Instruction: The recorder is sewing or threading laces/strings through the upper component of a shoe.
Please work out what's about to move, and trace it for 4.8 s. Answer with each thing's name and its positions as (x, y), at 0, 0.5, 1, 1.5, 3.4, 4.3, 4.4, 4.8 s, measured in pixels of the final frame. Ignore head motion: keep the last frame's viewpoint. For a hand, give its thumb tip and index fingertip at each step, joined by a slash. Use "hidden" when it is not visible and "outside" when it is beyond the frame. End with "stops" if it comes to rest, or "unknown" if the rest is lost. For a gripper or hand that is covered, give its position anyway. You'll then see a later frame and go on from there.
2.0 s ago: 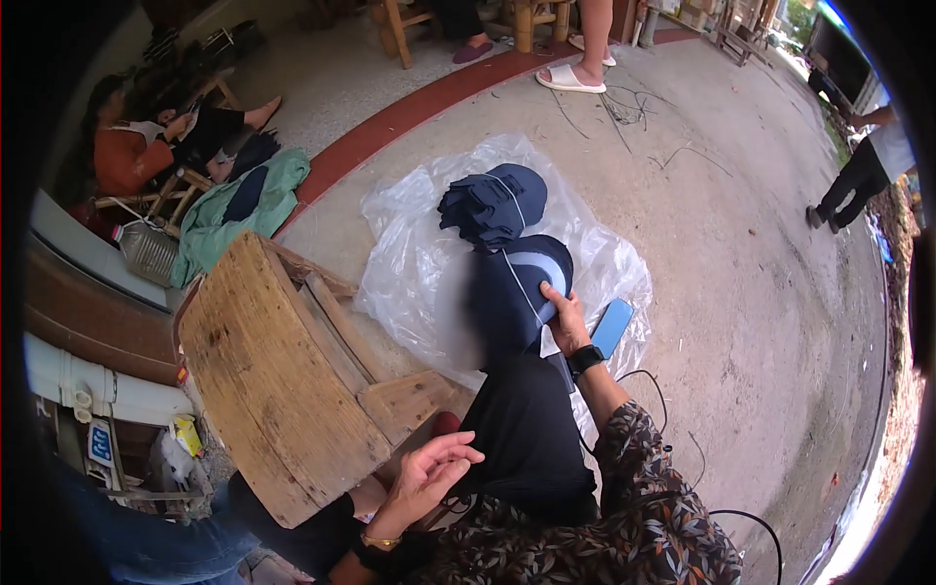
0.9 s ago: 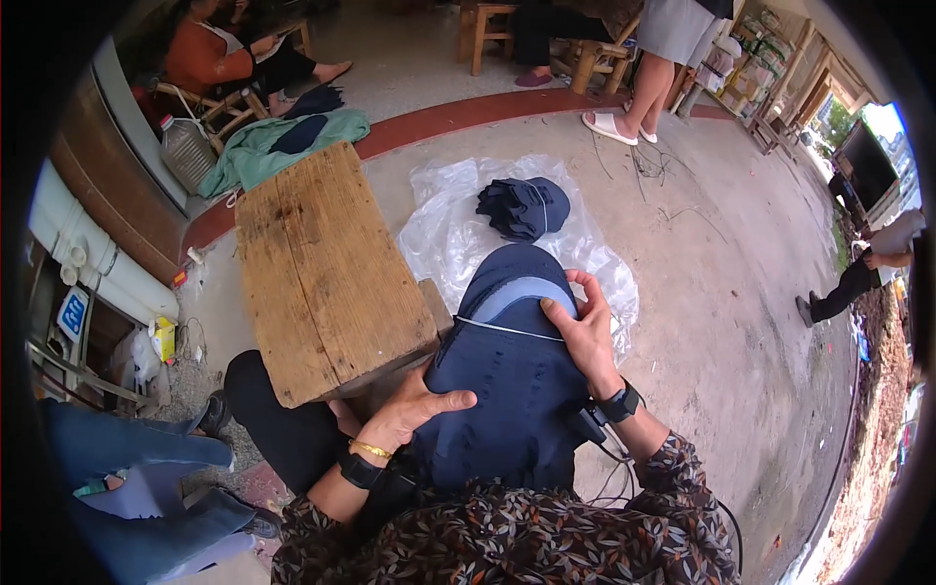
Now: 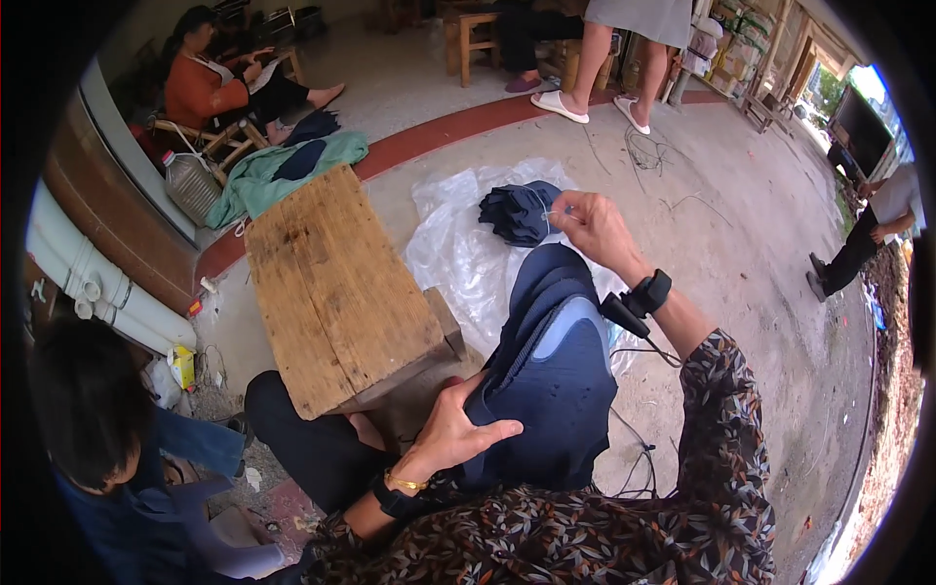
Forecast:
stack of navy shoe uppers: (541, 380) (325, 327) (265, 274) (328, 262) (470, 246) (519, 303) (519, 307) (524, 299)
single navy shoe upper: hidden hidden hidden hidden hidden (456, 188) (456, 188) (433, 202)
left hand: (523, 427)/(510, 379) (265, 391)/(275, 362) (240, 303)/(235, 280) (295, 272)/(274, 264) (432, 263)/(410, 221) (505, 291)/(606, 284) (483, 302)/(617, 265) (350, 225)/(414, 229)
right hand: (557, 222)/(562, 223) (576, 328)/(569, 328) (571, 331)/(569, 332) (577, 356)/(571, 357) (523, 277)/(505, 268) (541, 316)/(558, 314) (551, 300)/(560, 289) (456, 263)/(443, 251)

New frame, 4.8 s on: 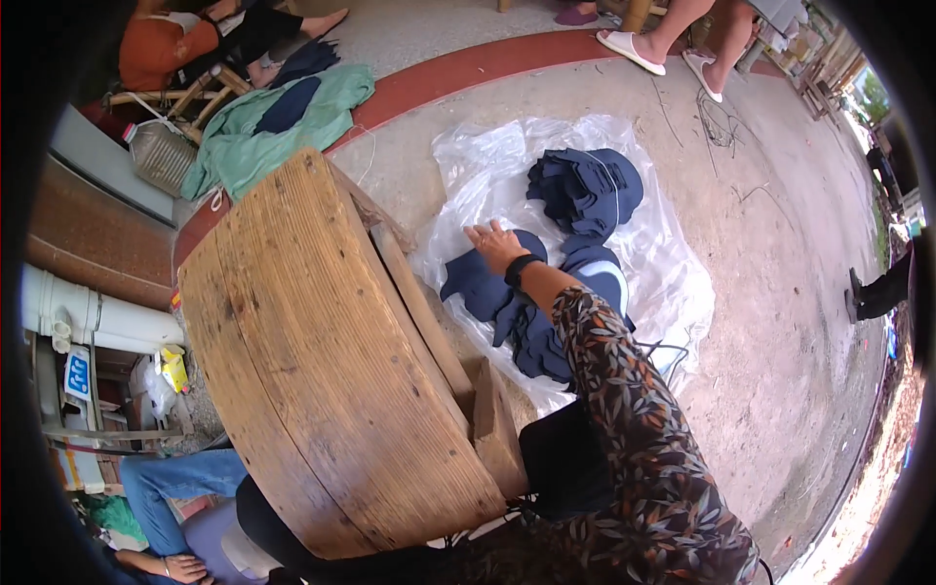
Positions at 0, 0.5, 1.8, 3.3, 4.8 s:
single navy shoe upper: (486, 278) (487, 326) (360, 409) (282, 536) (282, 536)
purple lacing needle: hidden hidden hidden (716, 464) (437, 537)
right hand: (489, 248)/(473, 231) (549, 229)/(538, 225) (701, 354)/(694, 356) (698, 482)/(680, 480) (390, 553)/(389, 539)

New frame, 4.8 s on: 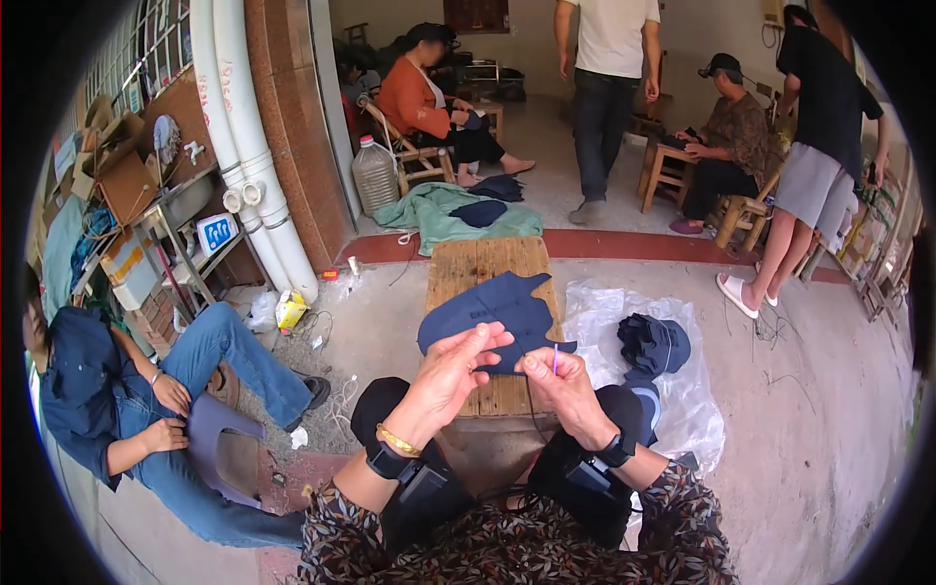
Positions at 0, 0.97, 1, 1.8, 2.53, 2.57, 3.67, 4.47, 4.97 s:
purple lacing needle: (556, 358) (540, 331) (539, 334) (544, 352) (547, 358) (547, 357) hidden hidden hidden
dark shoelace: hidden (528, 401) (529, 406) (535, 395) (542, 405) (542, 407) (726, 456) (739, 438) (689, 445)
left hand: (484, 327)/(501, 326) (517, 351)/(524, 355) (518, 350)/(525, 354) (526, 347)/(529, 352) (517, 355)/(522, 358) (517, 355)/(521, 358) (172, 496)/(120, 328) (148, 424)/(110, 268) (103, 389)/(67, 244)
right hand: (531, 357)/(520, 371) (544, 324)/(530, 320) (545, 323)/(530, 319) (536, 351)/(527, 336) (536, 357)/(527, 357) (537, 356)/(528, 356) (797, 496)/(837, 433) (793, 538)/(843, 425) outside/(803, 577)

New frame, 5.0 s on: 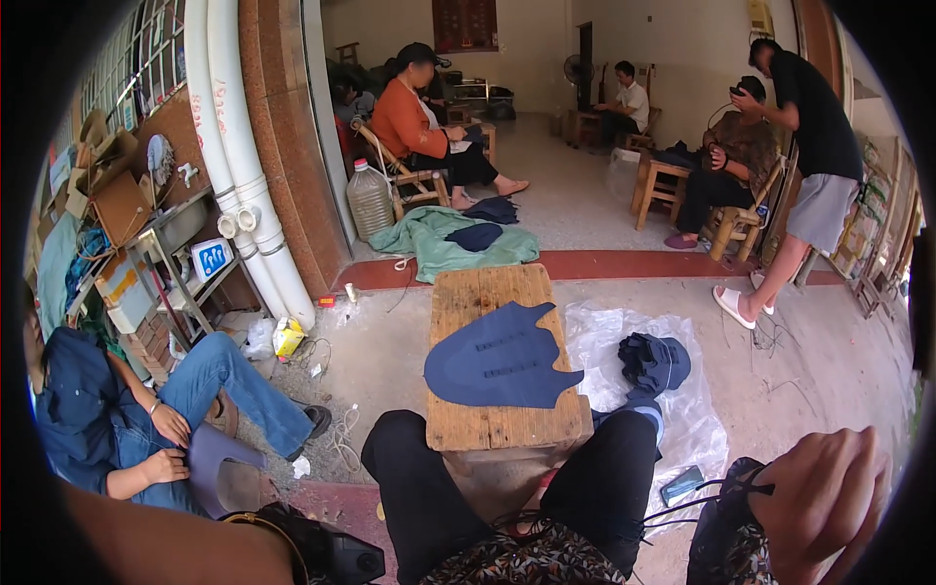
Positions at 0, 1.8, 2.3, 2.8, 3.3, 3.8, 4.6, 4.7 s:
purple lacing needle: hidden hidden hidden hidden (676, 373) (541, 376) (535, 377) (530, 368)
dark shoelace: (717, 490) hidden hidden hidden (675, 466) hidden hidden hidden

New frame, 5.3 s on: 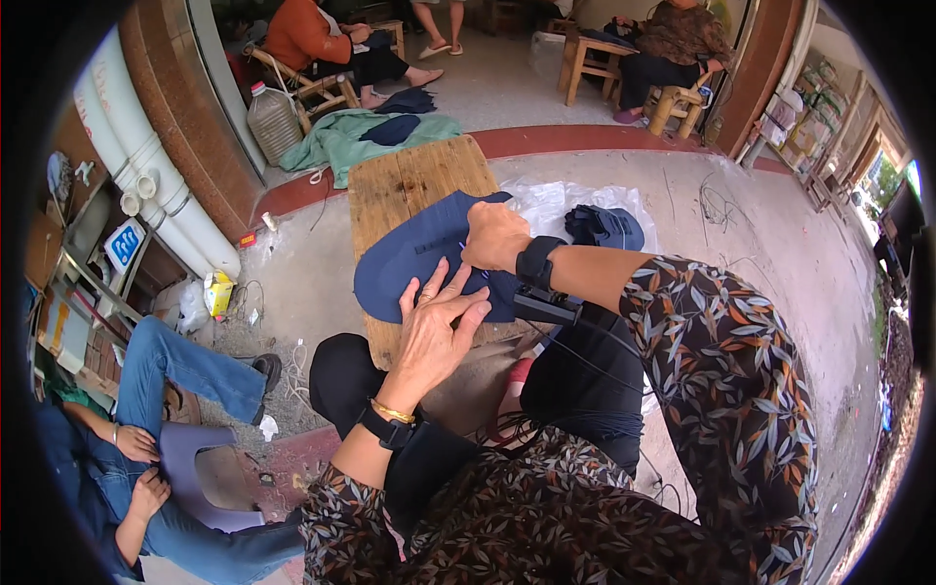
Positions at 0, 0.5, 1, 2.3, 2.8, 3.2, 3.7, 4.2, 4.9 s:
single navy shoe upper: (431, 260) (438, 267) (442, 268) (440, 271) (436, 272) (445, 292) (459, 280) (450, 267) (452, 274)
purple lacing needle: hidden hidden (520, 145) (473, 248) hidden hidden hidden (601, 142) (500, 208)
dark shoelace: (578, 355) (602, 325) (500, 286) (557, 356) (550, 358) (618, 327) (578, 219) (566, 245) (533, 253)
left hand: (484, 315)/(485, 294) (485, 317)/(491, 298) (479, 320)/(480, 292) (468, 297)/(473, 263) (467, 302)/(479, 270) (465, 317)/(479, 282) (429, 309)/(466, 294) (461, 321)/(432, 265) (475, 332)/(462, 265)
right hand: (471, 253)/(480, 243) (470, 197)/(480, 208) (520, 149)/(515, 160) (456, 235)/(470, 220) (459, 225)/(463, 213) (458, 212)/(471, 227) (665, 135)/(660, 143) (607, 154)/(600, 156) (514, 212)/(511, 212)

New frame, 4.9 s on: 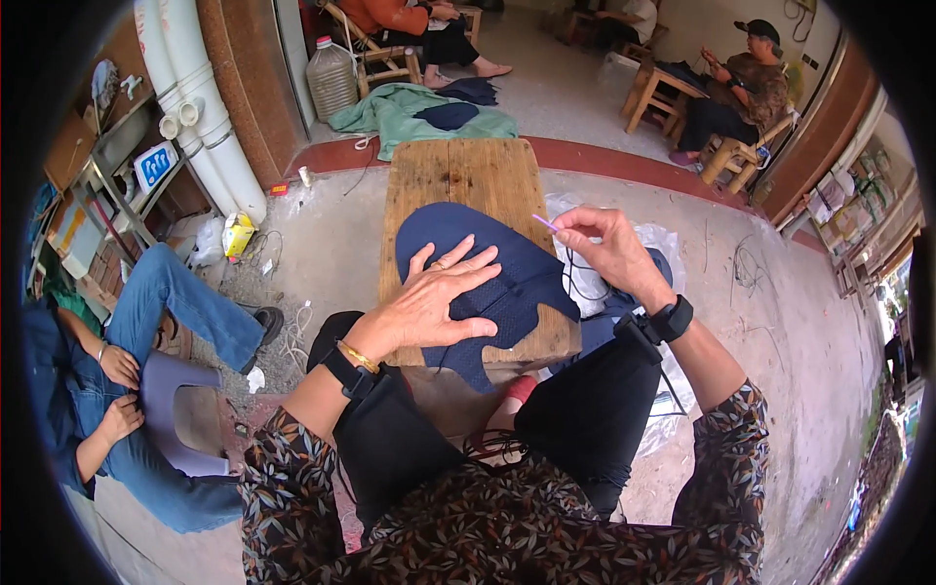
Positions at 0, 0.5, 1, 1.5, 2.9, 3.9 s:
purple lacing needle: (546, 224) (512, 278) (547, 260) (563, 271) (488, 291) (462, 288)
dark shoelace: (567, 278) (492, 306) (522, 287) (531, 299) (485, 307) (498, 268)
left hand: (490, 343)/(492, 272) (490, 351)/(490, 271) (482, 354)/(497, 273) (452, 345)/(452, 257) (455, 336)/(459, 290) (441, 290)/(435, 283)
right hand: (559, 231)/(556, 230) (534, 286)/(537, 275) (565, 269)/(567, 265) (579, 287)/(579, 277) (516, 295)/(518, 291) (503, 297)/(495, 275)

